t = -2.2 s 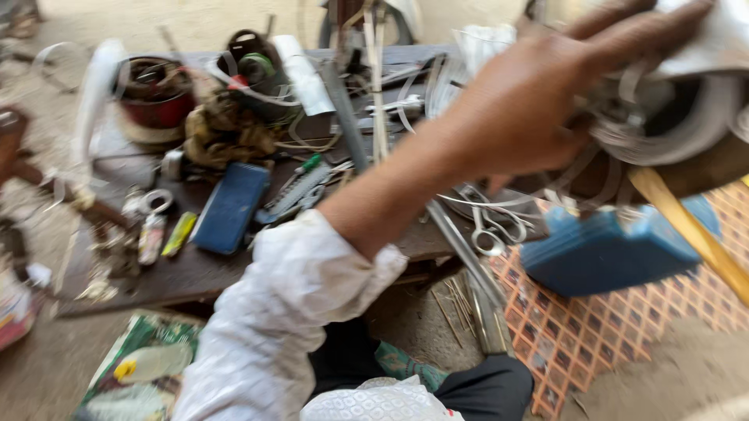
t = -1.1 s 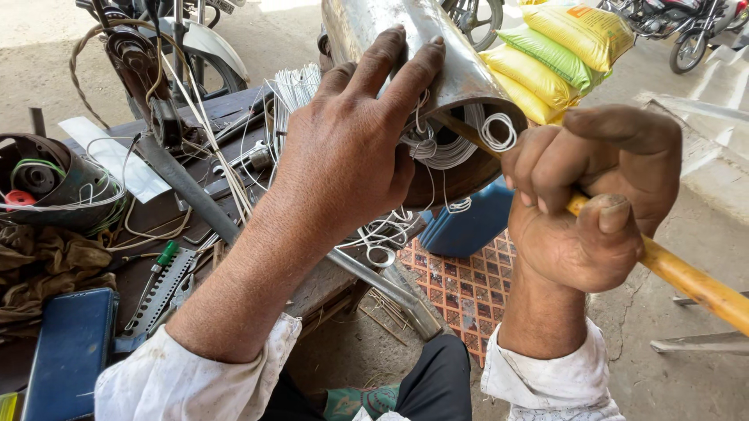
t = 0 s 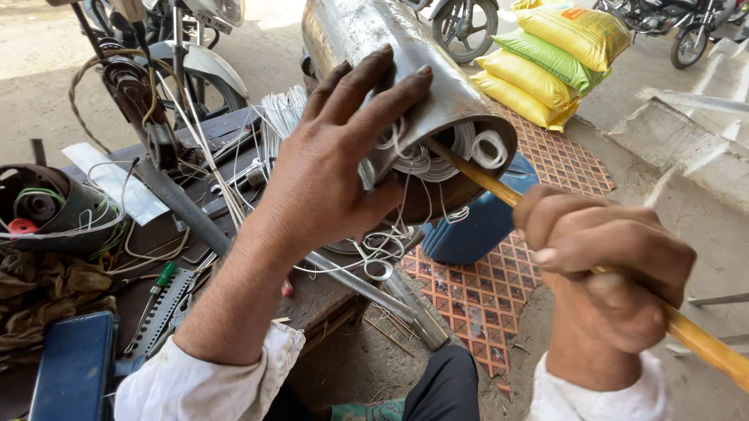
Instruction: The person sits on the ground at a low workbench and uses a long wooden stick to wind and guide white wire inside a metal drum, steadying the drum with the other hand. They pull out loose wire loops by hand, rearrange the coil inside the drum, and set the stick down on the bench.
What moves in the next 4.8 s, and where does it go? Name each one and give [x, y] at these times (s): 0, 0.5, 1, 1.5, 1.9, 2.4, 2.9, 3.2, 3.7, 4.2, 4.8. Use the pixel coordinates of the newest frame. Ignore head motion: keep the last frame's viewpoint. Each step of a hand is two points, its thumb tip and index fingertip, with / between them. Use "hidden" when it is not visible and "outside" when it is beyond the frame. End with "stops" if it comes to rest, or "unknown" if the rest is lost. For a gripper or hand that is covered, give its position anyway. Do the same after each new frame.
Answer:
long wooden stick: [597, 263] [566, 298] [571, 297] [565, 290] [553, 301] [497, 283] [549, 305] [597, 319] [425, 349] [238, 277] [191, 275]
shiny metal drum: [410, 94] [403, 111] [416, 118] [415, 115] [411, 115] [412, 118] [408, 113] [401, 120] [387, 153] stops
left hand: [386, 182]/[421, 76] [324, 181]/[338, 85] [325, 179]/[330, 88] [321, 176]/[327, 89] [314, 178]/[316, 94] [321, 180]/[319, 91] [317, 177]/[320, 88] [325, 181]/[308, 92] [213, 318]/[183, 287] [251, 369]/[234, 347] [247, 351]/[234, 329]
right hand: [616, 298]/[557, 270] [521, 256]/[482, 224] [511, 264]/[469, 244] [541, 334]/[493, 308] [493, 272]/[451, 244] [451, 275]/[410, 246] [506, 339]/[454, 304] [716, 415]/[620, 343] [408, 371]/[403, 362] [257, 295]/[238, 266] [358, 293]/[357, 279]

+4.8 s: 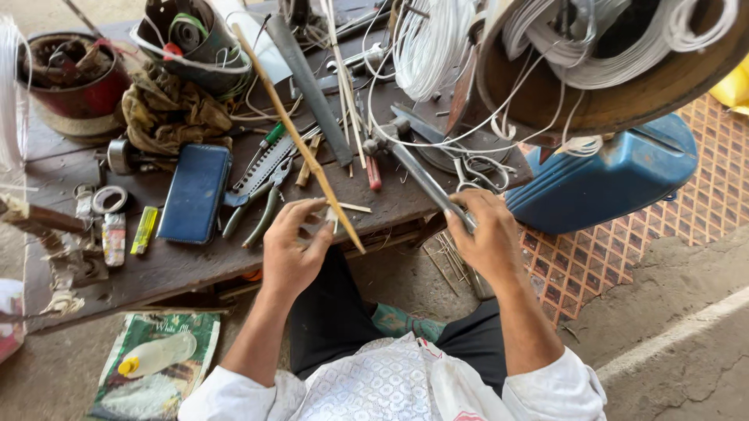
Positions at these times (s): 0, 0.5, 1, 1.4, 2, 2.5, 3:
shiny metal drum: [609, 47] [609, 47] [609, 47] [609, 47] outside outside outside
green-handled pliers: [263, 199] [260, 195] [302, 222] [459, 301] [605, 305] outside outside
left hand: [331, 227]/[325, 204] [282, 210]/[268, 186] [305, 240]/[295, 200] [393, 293]/[403, 256] [514, 40]/outside [609, 103]/outside [641, 74]/outside
right hand: [447, 213]/[450, 199] [408, 286]/[407, 268] [412, 287]/[416, 244] [413, 294]/[396, 283] [542, 313]/[542, 275] [708, 205]/outside [734, 135]/outside

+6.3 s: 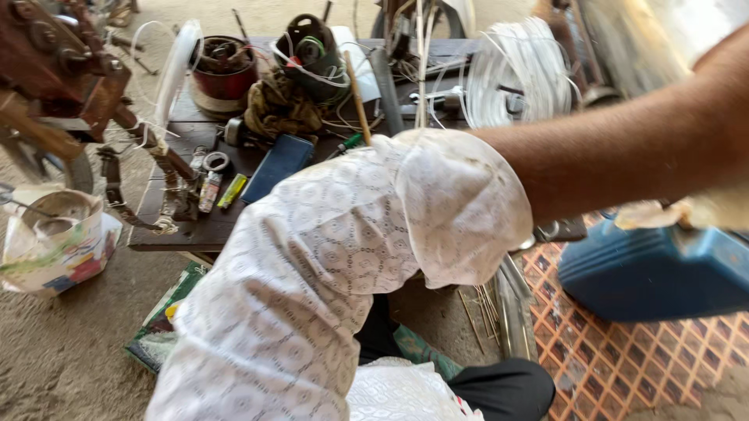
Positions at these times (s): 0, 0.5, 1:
shiny metal drum: [661, 58] [675, 61] [689, 63]
right hand: [639, 261]/[660, 255] [557, 368]/[576, 363] [518, 257]/[536, 256]

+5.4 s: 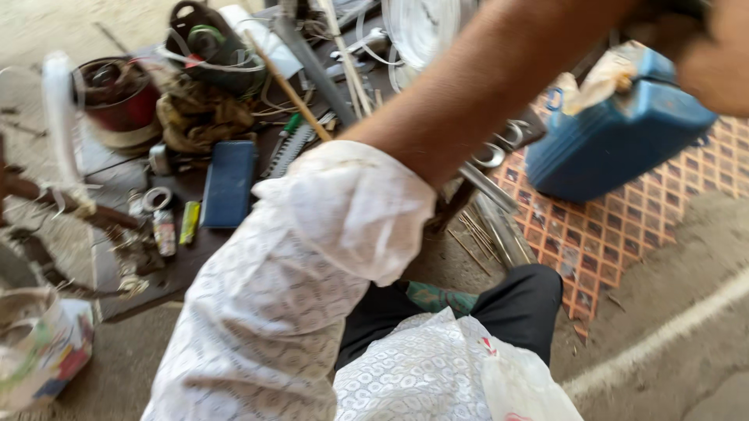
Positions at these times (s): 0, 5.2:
right hand: [599, 40]/[613, 33] [435, 245]/[449, 241]

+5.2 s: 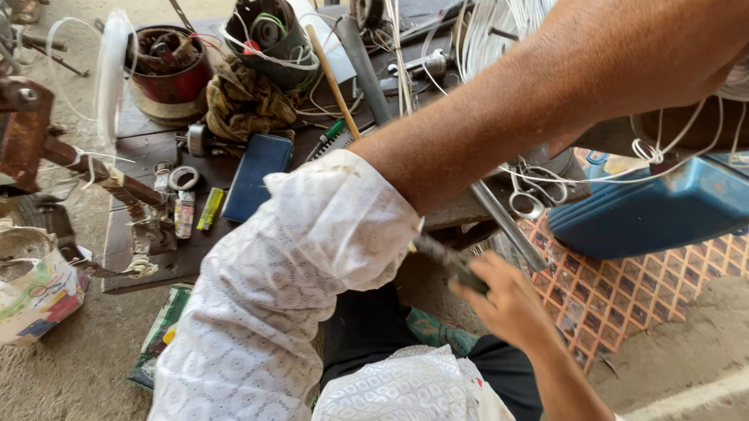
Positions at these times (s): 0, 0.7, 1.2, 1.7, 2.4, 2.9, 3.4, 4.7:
long wooden stick: [350, 123] [350, 123] [350, 123] [350, 123] [350, 123] [350, 123] [365, 144] outside
shiny metal drum: [696, 99] [717, 60] [737, 19] [722, 6] outside outside [706, 56] [706, 56]
green-handled pliers: [454, 264] [434, 193] [443, 192] [456, 189] stops
folded white insulation sheet: hidden [410, 134] [399, 113] stops
white wire windings: hidden [622, 63] [631, 69] [632, 67] [601, 78] [630, 53] [742, 37] [742, 37]
right hand: [456, 284]/[470, 281] [416, 215]/[435, 196] [497, 232]/[506, 213] outside outside outside outside outside

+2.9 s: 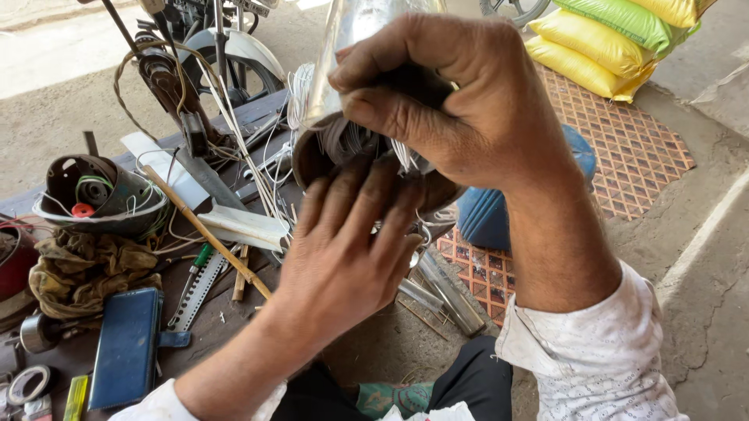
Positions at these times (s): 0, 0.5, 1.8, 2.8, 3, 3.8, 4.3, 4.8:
long wooden stick: [228, 254] [230, 259] [585, 275] [573, 237] [578, 241] [570, 208] [623, 251] [627, 240]
shiny metal drum: [377, 99] [409, 140] [409, 140] [385, 101] [386, 103] [386, 101] [386, 80] [392, 81]
white wire windings: [369, 146] [391, 147] stops
left hand: [416, 236]/[411, 180] [258, 257]/[249, 245] [405, 354]/[380, 342] [346, 168]/[306, 90] [344, 172]/[306, 89] [349, 186]/[320, 101] [349, 168]/[299, 84] [352, 163]/[298, 82]
right hand: [356, 100]/[356, 78] [557, 186]/[534, 188] [542, 298]/[480, 328] [731, 340]/[694, 280] [730, 357]/[680, 296] [684, 294]/[687, 294] [731, 307]/[652, 232] outside/[708, 217]

